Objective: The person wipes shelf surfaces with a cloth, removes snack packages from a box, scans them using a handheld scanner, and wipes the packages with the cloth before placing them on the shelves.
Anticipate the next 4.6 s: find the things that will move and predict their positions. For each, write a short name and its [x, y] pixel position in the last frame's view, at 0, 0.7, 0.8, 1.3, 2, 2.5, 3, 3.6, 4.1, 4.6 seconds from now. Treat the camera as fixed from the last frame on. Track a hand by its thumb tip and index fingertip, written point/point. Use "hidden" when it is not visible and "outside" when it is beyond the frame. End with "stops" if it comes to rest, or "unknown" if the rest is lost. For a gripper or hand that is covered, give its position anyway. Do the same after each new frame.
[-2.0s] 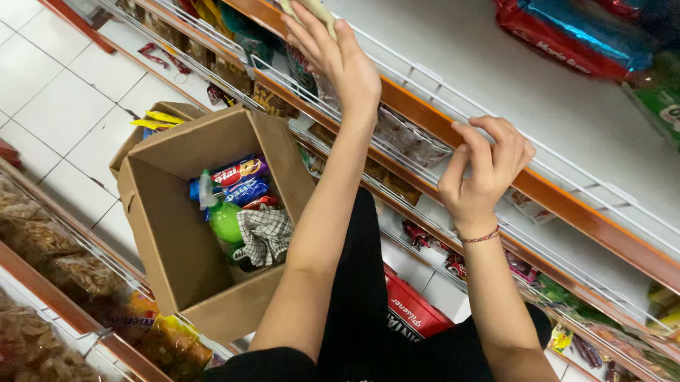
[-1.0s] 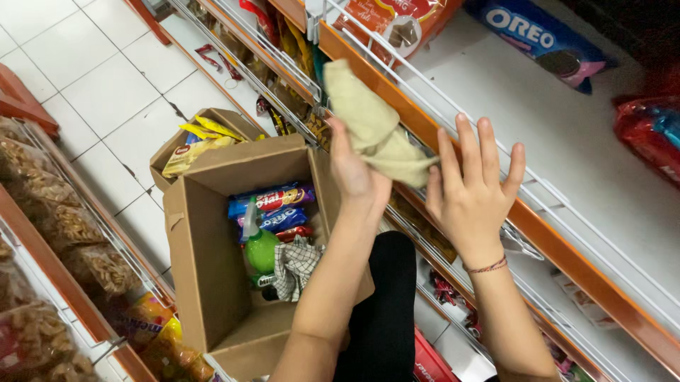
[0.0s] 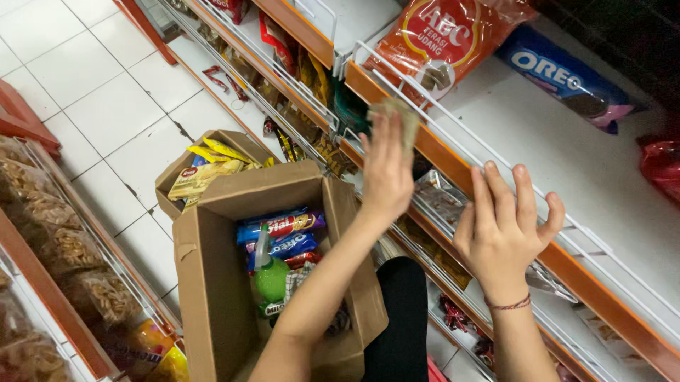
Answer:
pale green cloth: [396, 119] [354, 89] [404, 173] [409, 129] [396, 125] [494, 243] outside outside outside outside
left hand: [404, 144]/[394, 107] [371, 119]/[353, 84] [390, 155]/[382, 119] [396, 147]/[413, 135] [389, 159]/[412, 138] [506, 276]/[541, 262] outside outside outside outside
right hand: [479, 201]/[477, 171] [477, 192]/[474, 166] [468, 198]/[475, 168] [448, 222]/[459, 191] [445, 230]/[458, 198] [558, 349]/[577, 338] outside outside outside outside

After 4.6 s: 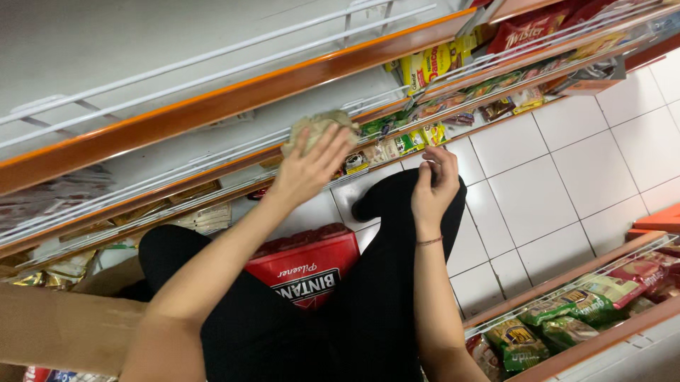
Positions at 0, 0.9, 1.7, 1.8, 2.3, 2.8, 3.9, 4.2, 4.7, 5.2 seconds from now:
pale green cloth: [321, 133] [308, 138] [374, 112] [351, 117] [394, 114] [379, 111] [223, 155] [235, 167] [328, 147] [314, 152]
left hand: [336, 159]/[352, 137] [304, 162]/[326, 139] [369, 135]/[386, 111] [344, 142]/[363, 117] [390, 139]/[409, 112] [378, 137]/[396, 111] [238, 182]/[239, 153] [256, 184]/[253, 156] [357, 166]/[354, 134] [328, 167]/[337, 139]
right hand: [425, 163]/[426, 149] [414, 153]/[414, 143] [414, 159]/[412, 147] [414, 159]/[413, 148] [415, 162]/[414, 150] [415, 169]/[415, 158] [328, 172]/[325, 138] [329, 175]/[329, 143] [369, 177]/[371, 152] [358, 172]/[359, 152]

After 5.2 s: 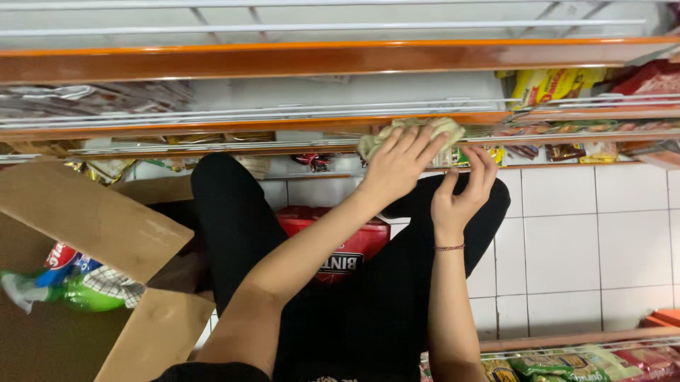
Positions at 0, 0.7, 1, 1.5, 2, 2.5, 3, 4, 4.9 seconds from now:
pale green cloth: [412, 138] [167, 144] [284, 125] [259, 130] [395, 103] [384, 121] [180, 108] outside outside
left hand: [421, 157]/[442, 130] [195, 157]/[154, 136] [315, 140]/[295, 118] [276, 146]/[287, 128] [419, 118]/[448, 95] [396, 145]/[423, 122] [216, 112]/[180, 106] [8, 105]/outside outside
right hand: [454, 169]/[465, 149] [369, 161]/[367, 140] [366, 160]/[362, 137] [384, 159]/[385, 141] [442, 152]/[451, 131] [449, 155]/[457, 135] [336, 153]/[332, 135] [122, 143]/[86, 133] [111, 143]/[69, 121]

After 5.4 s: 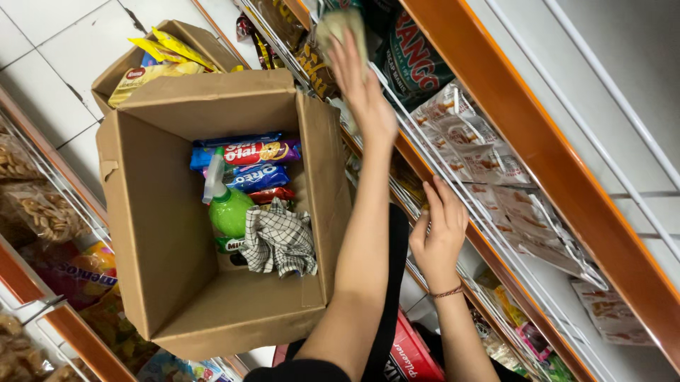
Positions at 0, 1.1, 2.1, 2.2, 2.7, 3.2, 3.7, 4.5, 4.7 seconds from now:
pale green cloth: [342, 34] [462, 200] [462, 226] [473, 229] [494, 299] [345, 244] [325, 237] [325, 171] [323, 183]
left hand: [365, 66]/[348, 31] [498, 244]/[475, 211] [481, 257]/[509, 251] [487, 258]/[508, 245] [500, 335]/[516, 295] [334, 274]/[348, 239] [316, 260]/[311, 192] [250, 161]/[258, 163] [259, 151]/[267, 150]
right hand: [428, 212]/[429, 184] [524, 313]/[533, 302] [568, 373]/[582, 365] [560, 364]/[574, 358] [506, 319]/[505, 286] [351, 247]/[351, 218] [330, 244]/[332, 192] [376, 165]/[373, 163] [368, 133]/[372, 129]

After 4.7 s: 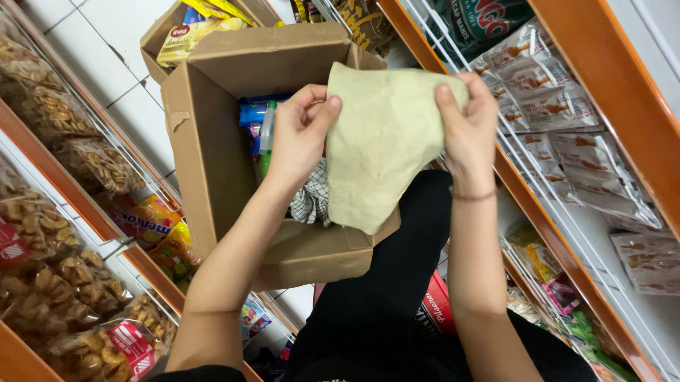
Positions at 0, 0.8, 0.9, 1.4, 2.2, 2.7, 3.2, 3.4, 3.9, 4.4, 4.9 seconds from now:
pale green cloth: [382, 138] [368, 124] [369, 124] [361, 120] stops
black and white checkered cloth: [311, 197] [331, 197] [332, 197] [296, 193] [412, 306] outside outside outside outside outside outside
left hand: [338, 100]/[343, 100] [321, 175]/[325, 159] [321, 171]/[322, 164] [295, 173]/[302, 156] [282, 223]/[281, 194] [605, 276]/[593, 251] outside outside outside outside outside
right hand: [441, 86]/[445, 83] [355, 137]/[367, 101] [354, 136]/[367, 100] [320, 191]/[315, 164] [502, 250]/[509, 214] outside outside outside outside outside outside

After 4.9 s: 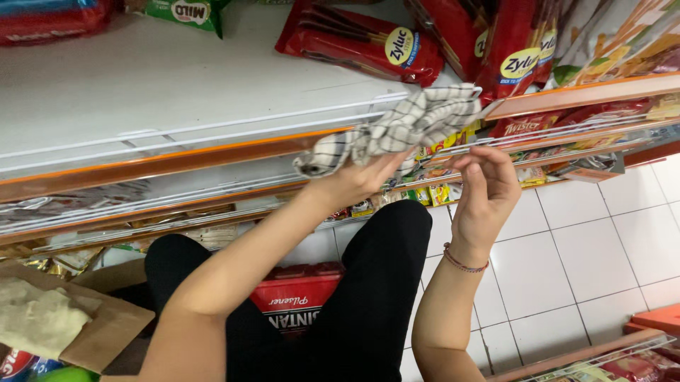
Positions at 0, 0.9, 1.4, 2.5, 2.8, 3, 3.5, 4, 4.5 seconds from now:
black and white checkered cloth: [393, 129] [214, 145] [375, 128] [83, 191] outside outside outside outside outside
left hand: [386, 169]/[409, 141] [265, 170]/[238, 142] [387, 155]/[393, 119] [90, 204]/[75, 186] outside outside outside outside outside
right hand: [469, 163]/[474, 151] [413, 158]/[417, 138] [423, 173]/[431, 142] [214, 202]/[197, 194] [82, 224]/[47, 219] [43, 224]/outside [2, 236]/outside outside outside

